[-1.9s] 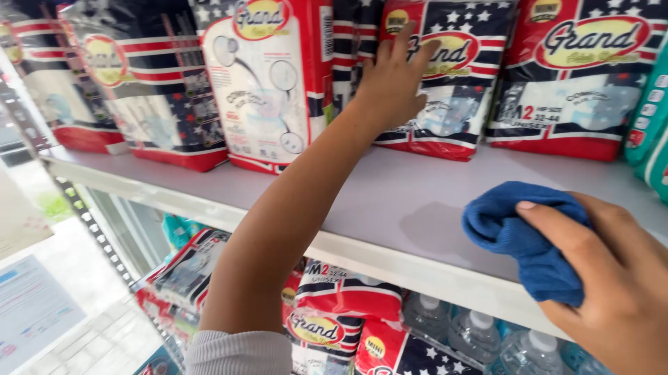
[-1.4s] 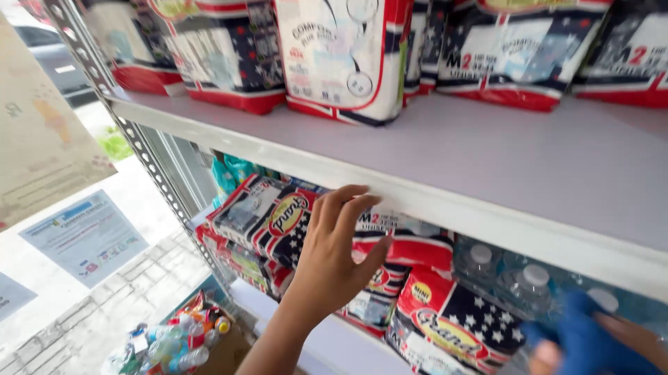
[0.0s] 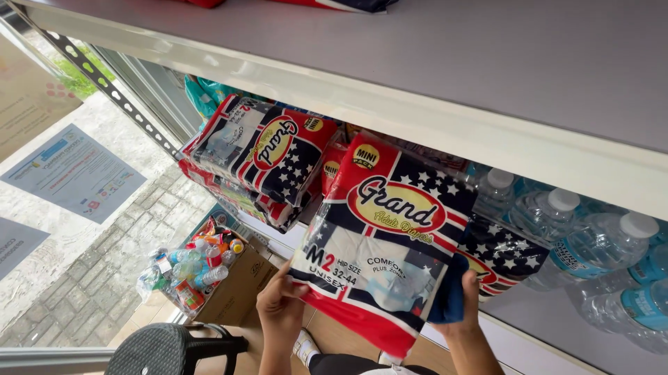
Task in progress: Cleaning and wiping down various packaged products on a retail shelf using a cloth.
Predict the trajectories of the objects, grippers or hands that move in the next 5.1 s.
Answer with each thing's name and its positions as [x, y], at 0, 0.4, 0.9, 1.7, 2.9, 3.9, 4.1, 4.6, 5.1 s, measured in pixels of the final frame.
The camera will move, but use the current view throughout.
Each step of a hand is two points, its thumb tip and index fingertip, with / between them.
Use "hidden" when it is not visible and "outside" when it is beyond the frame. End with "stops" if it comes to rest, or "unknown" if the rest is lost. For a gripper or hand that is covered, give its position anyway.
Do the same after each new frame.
blue cloth: [452, 292] [457, 291] [521, 337] [532, 341] [509, 290] outside outside outside outside
red and navy Grand diaper pack: [382, 242] [395, 254] [457, 290] [469, 296] [415, 278] outside outside outside outside
red and navy Grand diaper pack: [503, 260] [503, 260] [503, 260] [503, 260] [411, 209] hidden hidden hidden hidden
left hand: [302, 286]/[299, 290] [321, 285]/[312, 248] [391, 283]/[390, 243] [418, 304]/[407, 228] [375, 289]/[371, 246] outside outside unknown
right hand: [461, 275]/[429, 250] [423, 309]/[429, 255] [472, 331]/[511, 289] [490, 320]/[546, 311] [455, 303]/[496, 265] outside unknown

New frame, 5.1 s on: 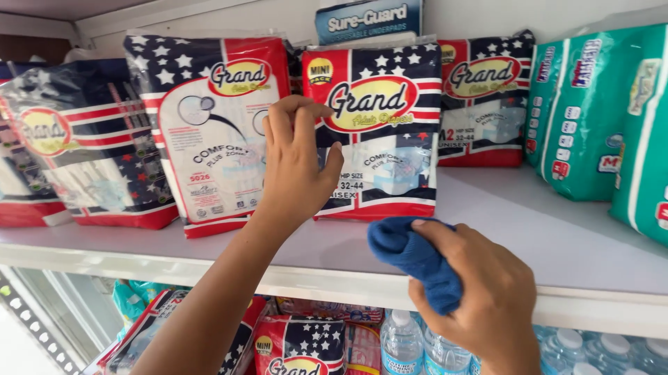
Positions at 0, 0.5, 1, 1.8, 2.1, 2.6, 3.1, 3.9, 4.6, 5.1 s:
blue cloth: [415, 258] [413, 273] [396, 265] [409, 304] [380, 353] outside outside [281, 360] outside outside
red and navy Grand diaper pack: [374, 130] [379, 127] [465, 116] [484, 99] [473, 120] [473, 120] hidden hidden hidden hidden
red and navy Grand diaper pack: [157, 328] [157, 328] [157, 328] [157, 328] [157, 328] [157, 328] [157, 328] [125, 356] [90, 335] [68, 329]
red and navy Grand diaper pack: outside outside outside outside outside outside outside outside [143, 355] [116, 340]
left hand: [336, 149]/[325, 111] [364, 113]/[322, 102] [440, 108]/[401, 91] [478, 188]/[525, 154] [451, 196]/[494, 163] [245, 357]/[219, 345] [257, 374]/[207, 364] outside [184, 371]/[178, 369] outside/[159, 374]
right hand: [415, 270]/[426, 225] [403, 286]/[431, 242] [392, 285]/[417, 239] [411, 312]/[422, 292] unknown

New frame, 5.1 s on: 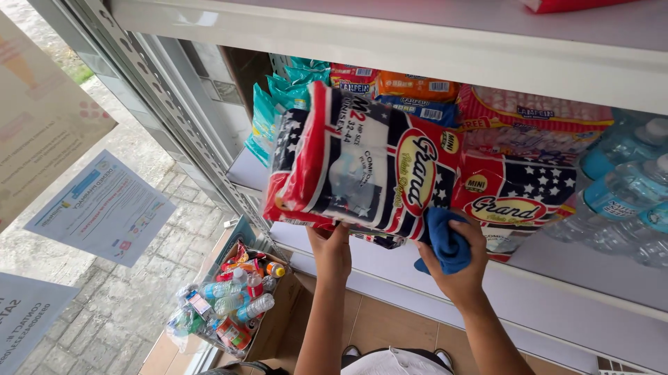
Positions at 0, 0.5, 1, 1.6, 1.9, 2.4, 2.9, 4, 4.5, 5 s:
blue cloth: [445, 240] [422, 224] [407, 258] hidden hidden hidden [323, 291] [332, 290] [366, 228] [364, 256]
red and navy Grand diaper pack: [381, 167] [330, 190] [297, 226] [367, 280] [369, 276] [329, 283] [240, 297] [238, 289] [265, 267] [278, 285]
red and navy Grand diaper pack: [287, 167] [239, 218] [241, 167] [252, 216] [241, 213] [233, 212] [240, 192] [225, 180] hidden hidden
left hand: [347, 220]/[326, 203] [341, 245]/[331, 224] [308, 264]/[318, 242] [290, 253]/[295, 227] [283, 254]/[282, 229] [282, 250]/[269, 229] [271, 248]/[260, 228] [227, 260]/[234, 242] [227, 268]/[239, 252] [229, 269]/[239, 248]
right hand: [421, 243]/[458, 220] [404, 231]/[434, 209] [382, 269]/[409, 249] [366, 284]/[389, 247] [364, 293]/[381, 252] [363, 291]/[369, 242] [322, 314]/[315, 265] [307, 316]/[313, 260] [346, 258]/[350, 207] [347, 264]/[341, 230]

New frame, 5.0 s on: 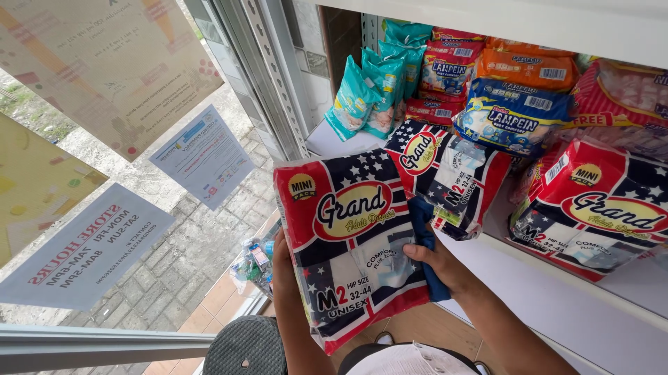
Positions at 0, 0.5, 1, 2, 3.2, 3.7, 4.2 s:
blue cloth: [426, 245] [416, 243] [387, 280] [458, 275] hidden hidden outside
red and navy Grand diaper pack: [353, 248] [346, 250] [320, 259] [350, 243] hidden hidden hidden
red and navy Grand diaper pack: hidden hidden [362, 196] [400, 172] hidden hidden hidden
left hand: [293, 232]/[303, 216] [304, 269]/[305, 249] [283, 263]/[298, 252] [323, 265]/[339, 249] outside unknown
right hand: [409, 248]/[404, 216] [397, 256]/[398, 217] [370, 341]/[372, 256] [435, 315]/[439, 255] unknown

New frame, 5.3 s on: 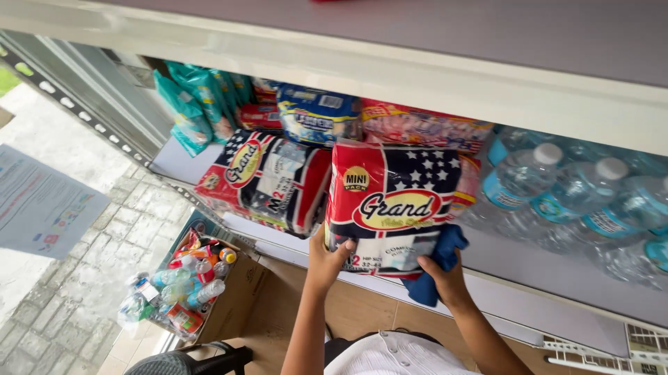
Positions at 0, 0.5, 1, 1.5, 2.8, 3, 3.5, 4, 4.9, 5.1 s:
blue cloth: [440, 262] [413, 270] [419, 288] [399, 287] [295, 258] [314, 236] [320, 229] [360, 234] [338, 234] [324, 237]
red and navy Grand diaper pack: [266, 179] [266, 179] [280, 176] [246, 217] [237, 256] [244, 253] [240, 245] [252, 240] [209, 203] [209, 200]
red and navy Grand diaper pack: [391, 210] [361, 213] [394, 212] [337, 222] [270, 209] [279, 210] [285, 212] [303, 216] hidden hidden
red and navy Grand diaper pack: hidden hidden hidden hidden [286, 193] [291, 200] [295, 192] [315, 187] [258, 196] [267, 215]
left hand: [357, 241]/[348, 220] [239, 240]/[251, 208] [261, 194]/[234, 201] [232, 247]/[211, 222] [228, 237]/[248, 231] [220, 245]/[240, 239] [200, 239]/[222, 232] [225, 221]/[244, 218] [205, 224]/[235, 219] [205, 226]/[236, 226]
right hand: [421, 259]/[434, 228] [379, 267]/[401, 233] [388, 271]/[418, 254] [367, 280]/[396, 244] [286, 254]/[292, 223] [314, 237]/[312, 204] [304, 228]/[309, 200] [348, 233]/[359, 199] [317, 226]/[331, 197] [307, 220]/[314, 204]

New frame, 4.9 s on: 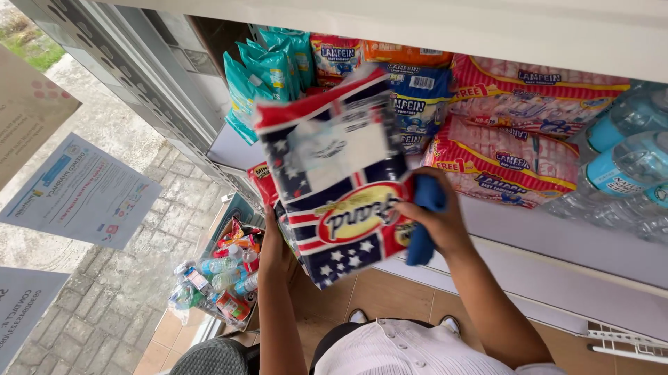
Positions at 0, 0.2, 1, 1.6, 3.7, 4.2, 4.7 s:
blue cloth: [425, 217] [401, 220] [351, 195] [356, 200] [414, 318] [397, 303] [401, 264]
red and navy Grand diaper pack: [266, 187] [264, 184] [271, 184] [314, 203] hidden hidden [243, 270]
red and navy Grand diaper pack: [336, 177] [332, 198] [341, 209] [386, 274] [392, 317] [382, 295] [364, 254]
left hand: [268, 208]/[293, 203] [267, 210]/[293, 211] [288, 218]/[275, 206] [288, 219]/[280, 205] unknown
right hand: [402, 208]/[414, 178] [384, 202]/[387, 185] [323, 232]/[285, 230] [347, 192]/[335, 183] [402, 316]/[403, 290] [396, 300]/[394, 286] [382, 258]/[388, 246]

